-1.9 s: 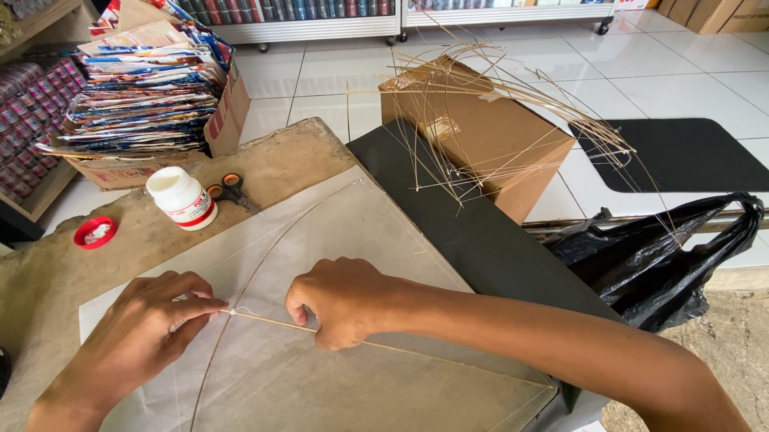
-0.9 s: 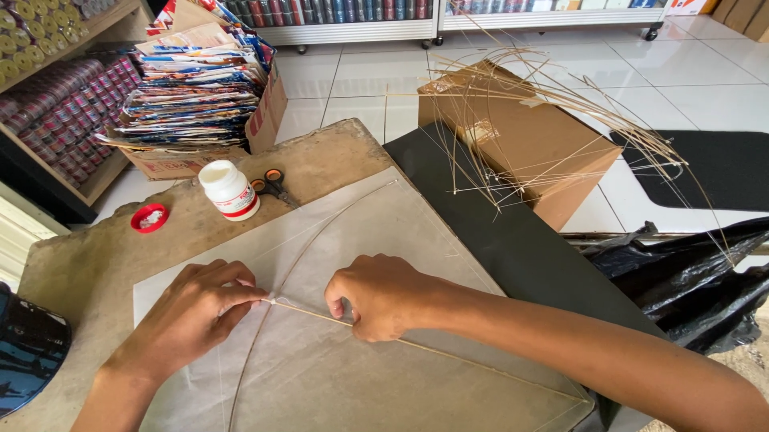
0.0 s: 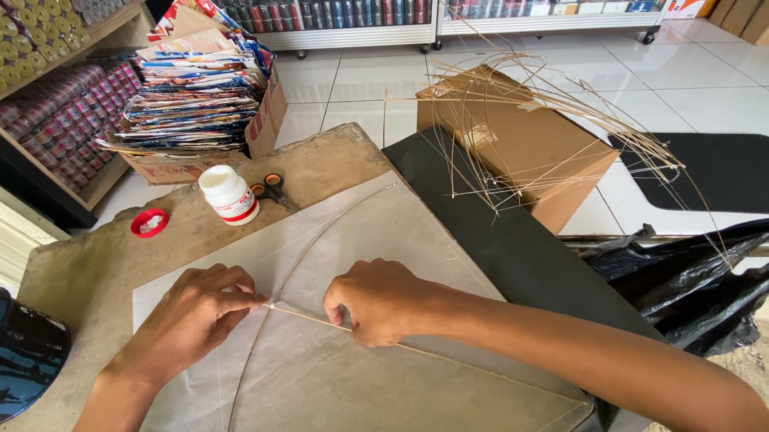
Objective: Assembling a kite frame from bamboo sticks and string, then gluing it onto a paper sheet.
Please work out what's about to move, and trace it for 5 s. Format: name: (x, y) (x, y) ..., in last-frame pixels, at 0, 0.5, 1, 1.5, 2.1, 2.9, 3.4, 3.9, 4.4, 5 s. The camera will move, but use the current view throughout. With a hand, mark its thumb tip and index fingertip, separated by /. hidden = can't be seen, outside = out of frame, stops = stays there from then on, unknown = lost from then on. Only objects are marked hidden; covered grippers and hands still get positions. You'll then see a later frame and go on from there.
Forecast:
left hand: (251, 309)/(269, 307) (250, 309)/(267, 303) (258, 307)/(268, 303) (242, 321)/(259, 308) (238, 330)/(260, 307) (233, 316)/(242, 274) (199, 287)/(176, 241) (201, 280)/(174, 229) (234, 290)/(185, 231) (243, 293)/(213, 249)
right hand: (375, 323)/(345, 327) (373, 323)/(344, 325) (361, 334)/(342, 326) (359, 332)/(343, 326) (368, 328)/(375, 334) (357, 341)/(370, 340) (355, 350)/(356, 336) (357, 359)/(346, 336) (359, 352)/(366, 335) (336, 364)/(358, 328)

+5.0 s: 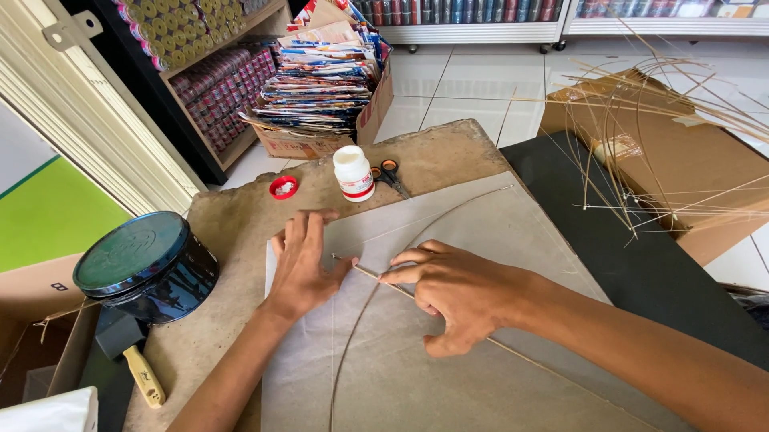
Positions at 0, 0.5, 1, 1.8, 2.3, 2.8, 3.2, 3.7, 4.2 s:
left hand: (355, 262)/(338, 218) (354, 263)/(337, 232) (349, 267)/(337, 233) (352, 264)/(347, 231) (351, 267)/(350, 228) (444, 327)/(453, 325) (451, 345)/(470, 337) (460, 355)/(473, 340) (466, 361)/(468, 345)
right hand: (439, 346)/(467, 317) (430, 346)/(452, 314) (475, 315)/(464, 312) (512, 357)/(494, 353) (509, 355)/(489, 348) (512, 354)/(489, 348) (511, 354)/(491, 349) stops

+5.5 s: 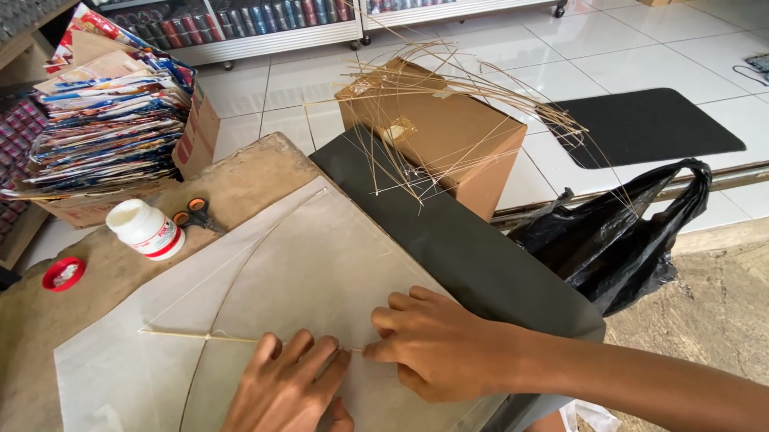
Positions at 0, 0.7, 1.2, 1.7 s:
left hand: (338, 402)/(338, 357) (341, 402)/(342, 363) (363, 404)/(369, 356) (374, 402)/(369, 357)
right hand: (400, 361)/(366, 360) (432, 356)/(401, 363) (449, 353)/(412, 363) (510, 362)/(469, 371)

